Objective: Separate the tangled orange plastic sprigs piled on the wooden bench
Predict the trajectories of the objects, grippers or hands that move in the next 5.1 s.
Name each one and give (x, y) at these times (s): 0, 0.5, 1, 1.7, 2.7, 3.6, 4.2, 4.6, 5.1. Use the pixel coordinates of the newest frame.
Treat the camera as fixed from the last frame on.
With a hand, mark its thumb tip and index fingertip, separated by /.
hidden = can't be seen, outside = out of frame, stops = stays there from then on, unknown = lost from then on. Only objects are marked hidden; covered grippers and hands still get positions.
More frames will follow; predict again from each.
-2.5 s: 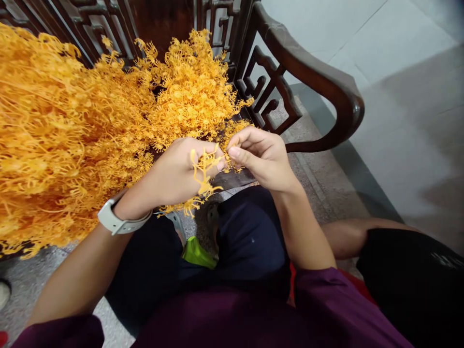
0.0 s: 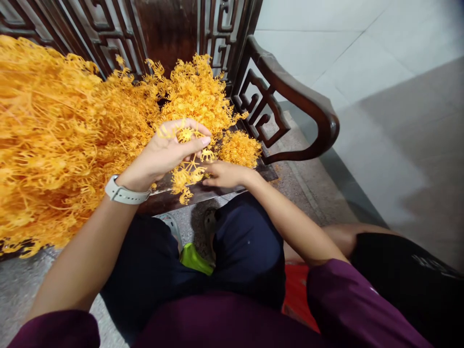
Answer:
orange plastic branching sprig: (187, 158) (191, 158) (197, 159) (203, 166) (190, 160) (199, 169) (202, 172) (219, 183) (226, 215)
left hand: (215, 141)/(208, 139) (215, 147)/(217, 130) (219, 153)/(210, 136) (219, 150)/(216, 148) (219, 146)/(203, 135) (223, 158)/(210, 164) (221, 154)/(207, 160) (232, 152)/(217, 157) (257, 184)/(237, 188)
right hand: (206, 182)/(200, 177) (209, 174)/(210, 175) (228, 132)/(219, 144) (215, 145)/(225, 155) (224, 169)/(227, 175) (221, 143)/(233, 144) (223, 143)/(227, 142) (232, 137)/(232, 142) (275, 120)/(275, 127)

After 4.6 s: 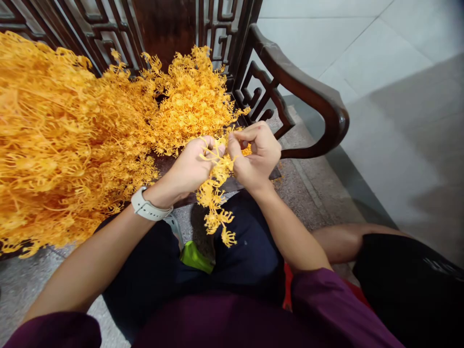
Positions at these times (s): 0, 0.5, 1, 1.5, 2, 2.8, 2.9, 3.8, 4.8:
orange plastic branching sprig: (217, 184) (223, 219) (209, 183) (209, 181) (213, 181) (213, 199) (203, 185) (183, 155) (199, 168)
left hand: (231, 151)/(214, 157) (257, 186)/(236, 190) (232, 151)/(226, 158) (229, 159)/(224, 164) (226, 156)/(217, 171) (239, 174)/(229, 186) (232, 153)/(222, 167) (199, 126)/(188, 120) (223, 142)/(212, 153)
right hand: (231, 135)/(231, 141) (278, 117)/(277, 124) (219, 170)/(220, 169) (221, 157)/(222, 151) (223, 140)/(229, 144) (220, 167)/(220, 167) (220, 172)/(219, 174) (216, 166)/(215, 169) (221, 137)/(223, 145)

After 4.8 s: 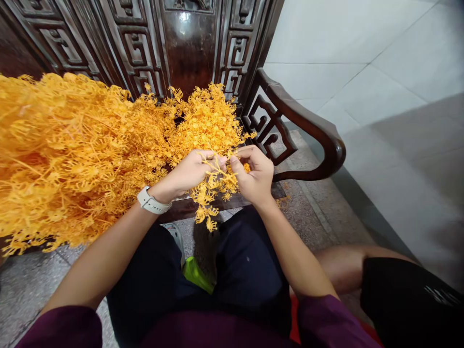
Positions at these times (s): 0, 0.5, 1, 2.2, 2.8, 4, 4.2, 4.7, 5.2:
orange plastic branching sprig: (212, 182) (215, 183) (220, 182) (217, 182) (220, 183) (217, 214) (217, 176) (209, 161) (217, 164)
left hand: (234, 161)/(224, 170) (228, 164)/(221, 176) (220, 167)/(218, 176) (229, 152)/(220, 160) (231, 172)/(224, 180) (238, 178)/(214, 191) (231, 158)/(216, 171) (216, 150)/(213, 154) (222, 152)/(215, 159)
right hand: (233, 157)/(234, 163) (228, 159)/(233, 168) (228, 157)/(230, 167) (233, 162)/(230, 163) (228, 165)/(229, 164) (246, 151)/(243, 158) (236, 169)/(235, 169) (240, 155)/(236, 161) (234, 159)/(220, 162)

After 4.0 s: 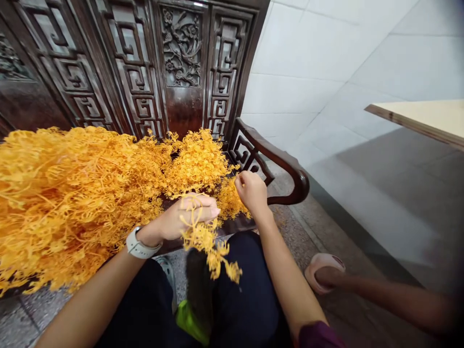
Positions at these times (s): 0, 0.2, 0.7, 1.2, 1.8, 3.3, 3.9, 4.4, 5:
orange plastic branching sprig: (205, 237) (205, 203) (200, 192) (206, 193) (207, 196) (199, 193) (208, 199) (211, 205) (212, 212)
left hand: (221, 205)/(203, 216) (215, 189)/(205, 199) (205, 182)/(202, 185) (210, 184)/(205, 189) (217, 182)/(208, 194) (205, 176)/(196, 188) (218, 185)/(204, 195) (223, 205)/(203, 196) (217, 205)/(199, 198)
right hand: (231, 181)/(230, 188) (225, 197)/(225, 198) (225, 186)/(223, 191) (219, 190)/(208, 191) (213, 194)/(212, 193) (226, 201)/(224, 202) (215, 193)/(215, 195) (224, 191)/(225, 193) (242, 183)/(240, 186)

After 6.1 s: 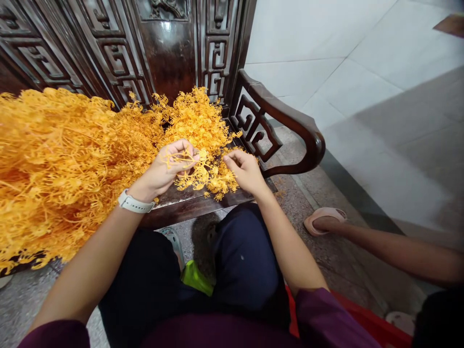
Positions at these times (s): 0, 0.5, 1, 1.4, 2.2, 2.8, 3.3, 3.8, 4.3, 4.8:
orange plastic branching sprig: (201, 169) (203, 178) (205, 190) (199, 192) (201, 173) (205, 173) (200, 198) (197, 204) (200, 201) (203, 179)
left hand: (204, 164)/(190, 158) (215, 175)/(205, 170) (210, 186)/(207, 177) (203, 175)/(201, 175) (198, 155)/(193, 151) (209, 165)/(204, 159) (211, 189)/(204, 188) (214, 198)/(205, 198) (205, 185)/(195, 188) (206, 161)/(199, 164)
right hand: (224, 159)/(225, 166) (211, 165)/(216, 167) (215, 172)/(216, 175) (235, 170)/(234, 174) (227, 170)/(231, 170) (213, 164)/(212, 166) (212, 179)/(214, 180) (217, 190)/(219, 191) (225, 178)/(225, 182) (226, 179)/(221, 179)

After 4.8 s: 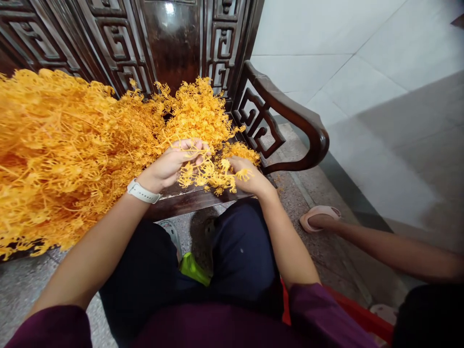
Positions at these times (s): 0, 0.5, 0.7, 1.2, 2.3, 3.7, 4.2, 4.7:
orange plastic branching sprig: (207, 171) (211, 170) (213, 170) (196, 146) (210, 149) (191, 140) (184, 137) (196, 166)
left hand: (211, 152)/(203, 156) (211, 153)/(204, 155) (213, 158)/(210, 157) (190, 122)/(194, 127) (219, 145)/(219, 122) (189, 135)/(192, 133) (185, 115)/(196, 125) (194, 154)/(200, 144)
right hand: (228, 173)/(223, 173) (230, 153)/(228, 159) (231, 155)/(225, 163) (242, 145)/(245, 150) (226, 149)/(226, 150) (208, 159)/(215, 163) (200, 182)/(213, 186) (220, 158)/(216, 150)

